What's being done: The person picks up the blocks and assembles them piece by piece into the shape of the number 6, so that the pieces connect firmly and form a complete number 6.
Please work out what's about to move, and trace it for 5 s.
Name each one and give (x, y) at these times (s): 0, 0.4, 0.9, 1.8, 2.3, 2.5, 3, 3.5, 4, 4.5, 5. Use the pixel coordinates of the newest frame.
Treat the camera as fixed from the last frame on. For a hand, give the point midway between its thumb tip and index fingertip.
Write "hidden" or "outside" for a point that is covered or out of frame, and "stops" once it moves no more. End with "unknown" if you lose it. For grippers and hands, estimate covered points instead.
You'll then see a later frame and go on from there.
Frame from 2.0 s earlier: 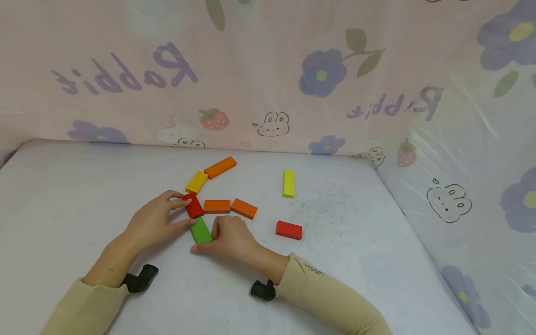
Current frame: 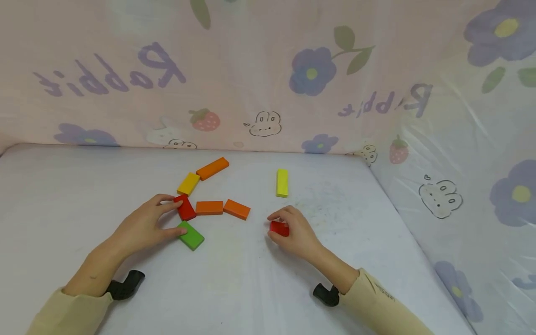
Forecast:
light red block: (281, 229) (282, 229) (282, 229) (268, 229) (253, 231) (247, 234) (231, 243) (221, 247) (218, 246) stops
right hand: (271, 228) (282, 232) (289, 234) (275, 230) (259, 233) (253, 235) (236, 242) (226, 245) (223, 244) stops

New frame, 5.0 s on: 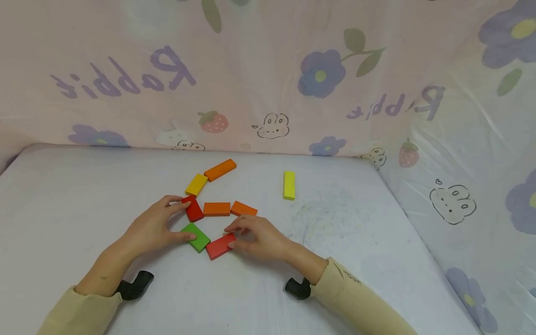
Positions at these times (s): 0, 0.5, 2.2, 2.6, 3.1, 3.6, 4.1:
right hand: (229, 241) (247, 220) (250, 214) (268, 202) (280, 196) (285, 190) (287, 189)

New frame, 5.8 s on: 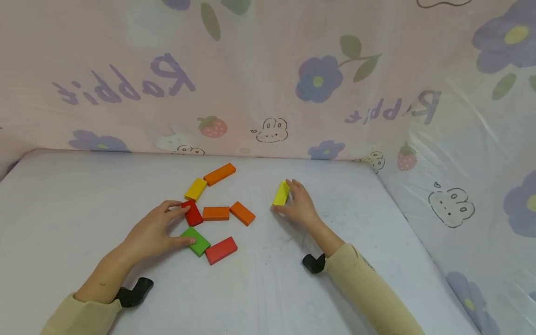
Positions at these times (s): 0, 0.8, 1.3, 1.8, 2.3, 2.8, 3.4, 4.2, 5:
long lemon-yellow block: (281, 195) (279, 196) (276, 205) (269, 218) (258, 234) (249, 242) (252, 227) (248, 239) (246, 240)
right hand: (282, 194) (281, 197) (279, 205) (268, 220) (256, 235) (248, 243) (252, 227) (247, 240) (243, 240)

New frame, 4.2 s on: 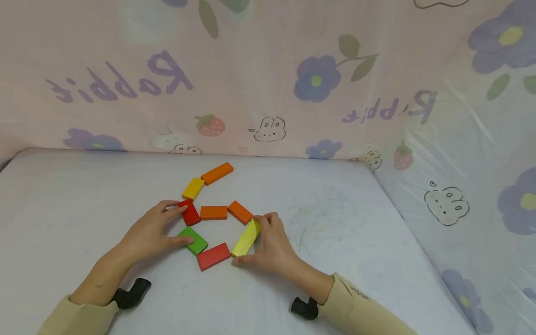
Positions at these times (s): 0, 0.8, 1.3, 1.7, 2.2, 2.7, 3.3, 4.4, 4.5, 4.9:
long lemon-yellow block: (246, 238) (245, 239) (241, 249) stops
right hand: (245, 240) (241, 239) (226, 251) (224, 259) (225, 269) (224, 270) (243, 251) (245, 219) stops

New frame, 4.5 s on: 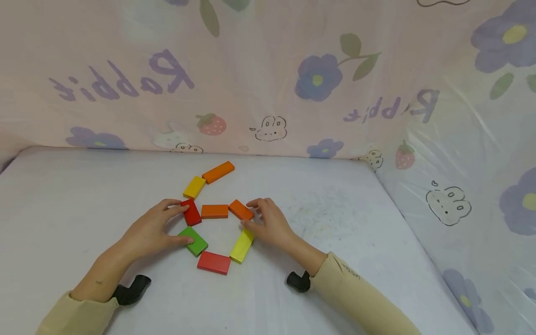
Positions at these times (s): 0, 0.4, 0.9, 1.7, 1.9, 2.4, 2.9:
right hand: (247, 216) (246, 215) (247, 213) (226, 211) (224, 212) (231, 210) (235, 212)

